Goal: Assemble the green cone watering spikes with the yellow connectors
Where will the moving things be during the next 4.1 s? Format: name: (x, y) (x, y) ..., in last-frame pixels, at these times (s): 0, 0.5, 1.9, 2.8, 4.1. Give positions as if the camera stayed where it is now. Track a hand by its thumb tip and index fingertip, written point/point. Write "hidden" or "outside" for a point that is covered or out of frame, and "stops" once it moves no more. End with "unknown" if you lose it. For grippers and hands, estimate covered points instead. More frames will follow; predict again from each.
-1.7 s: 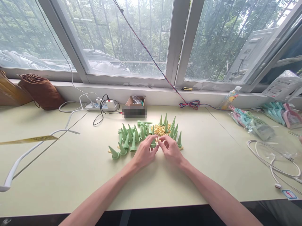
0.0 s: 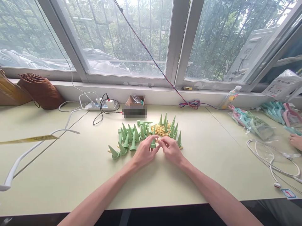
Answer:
green cone watering spike: (153, 144) (153, 144) (154, 138) (154, 141) (118, 154)
small yellow connector: (158, 140) (158, 139) (159, 140) (158, 141) (126, 152)
left hand: (159, 145)/(160, 139) (159, 146)/(160, 139) (157, 142)/(157, 141) (157, 141)/(154, 146) (124, 156)/(117, 153)

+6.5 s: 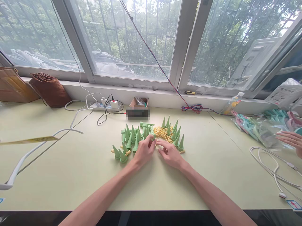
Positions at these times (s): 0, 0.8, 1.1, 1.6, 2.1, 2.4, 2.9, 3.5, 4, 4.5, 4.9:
green cone watering spike: (152, 139) (154, 140) (156, 143) stops
left hand: (156, 141)/(155, 141) (157, 141)/(152, 148) (160, 144)/(153, 151) (161, 145)/(154, 151) (160, 143)/(154, 150) (160, 144)/(155, 150) (160, 147)/(156, 151) (159, 141)/(152, 149) stops
right hand: (160, 150)/(154, 145) (160, 147)/(157, 143) (162, 144)/(159, 135) (162, 145)/(160, 138) (162, 145)/(159, 139) (162, 146)/(159, 142) (162, 147)/(159, 142) (162, 148)/(158, 142) (163, 147)/(161, 147) (162, 145)/(162, 148) (162, 145)/(162, 149)

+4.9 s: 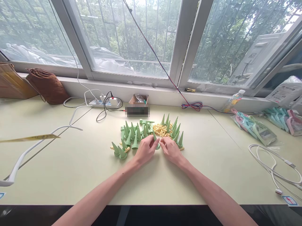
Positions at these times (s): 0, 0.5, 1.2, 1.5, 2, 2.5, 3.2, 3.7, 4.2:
left hand: (159, 139)/(152, 146) (159, 140)/(152, 146) (158, 139)/(152, 146) (158, 139)/(153, 146) (158, 139)/(153, 145) (155, 136)/(155, 142) (157, 136)/(157, 138) (158, 136)/(158, 137) (159, 137)/(160, 137)
right hand: (161, 142)/(161, 146) (161, 142)/(159, 146) (161, 143)/(159, 142) (161, 143)/(159, 142) (161, 143)/(159, 143) (164, 139)/(160, 139) stops

